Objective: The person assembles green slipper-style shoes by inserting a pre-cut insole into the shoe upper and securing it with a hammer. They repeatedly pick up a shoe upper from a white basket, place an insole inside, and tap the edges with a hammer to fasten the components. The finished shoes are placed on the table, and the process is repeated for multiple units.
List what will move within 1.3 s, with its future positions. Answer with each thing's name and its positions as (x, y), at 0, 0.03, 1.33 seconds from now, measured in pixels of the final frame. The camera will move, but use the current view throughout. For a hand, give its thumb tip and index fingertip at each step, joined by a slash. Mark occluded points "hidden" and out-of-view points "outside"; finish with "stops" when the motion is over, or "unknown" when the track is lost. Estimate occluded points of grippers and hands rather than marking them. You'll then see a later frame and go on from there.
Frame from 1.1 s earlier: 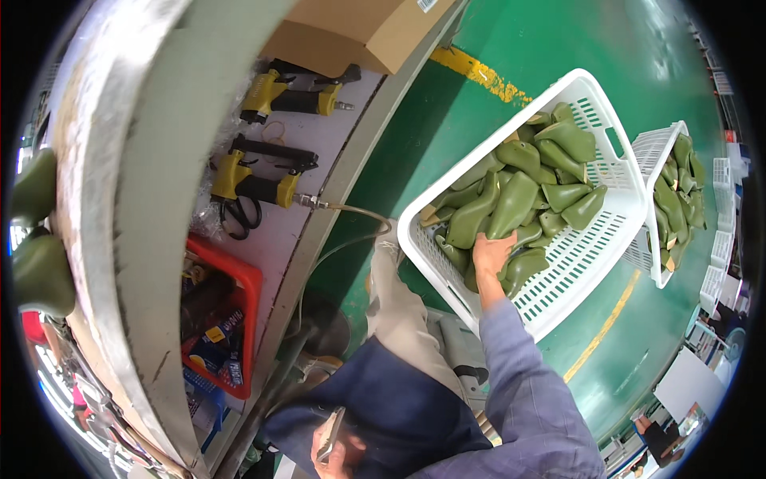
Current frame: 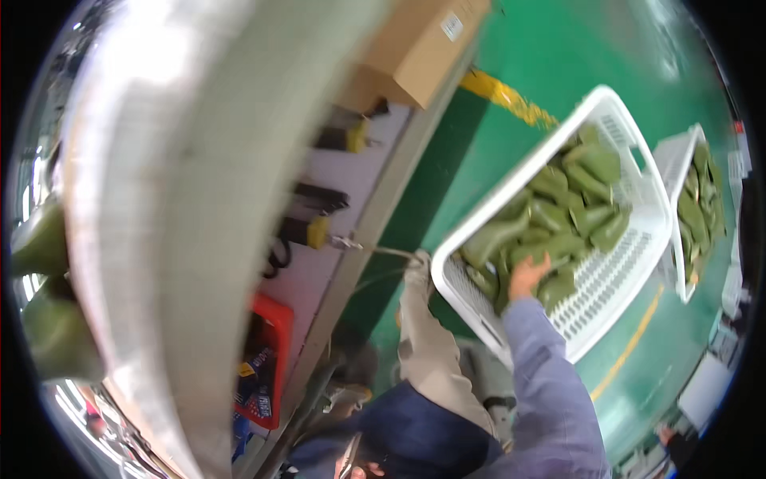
green plastic shoe last: (547, 250) (546, 249) (580, 223)
flat metal hand tool: (348, 456) (352, 456) (386, 471)
left hand: (363, 471)/(361, 457) (365, 470)/(362, 457) outside/(381, 459)
right hand: (520, 251)/(535, 246) (522, 250)/(536, 246) (546, 272)/(529, 237)

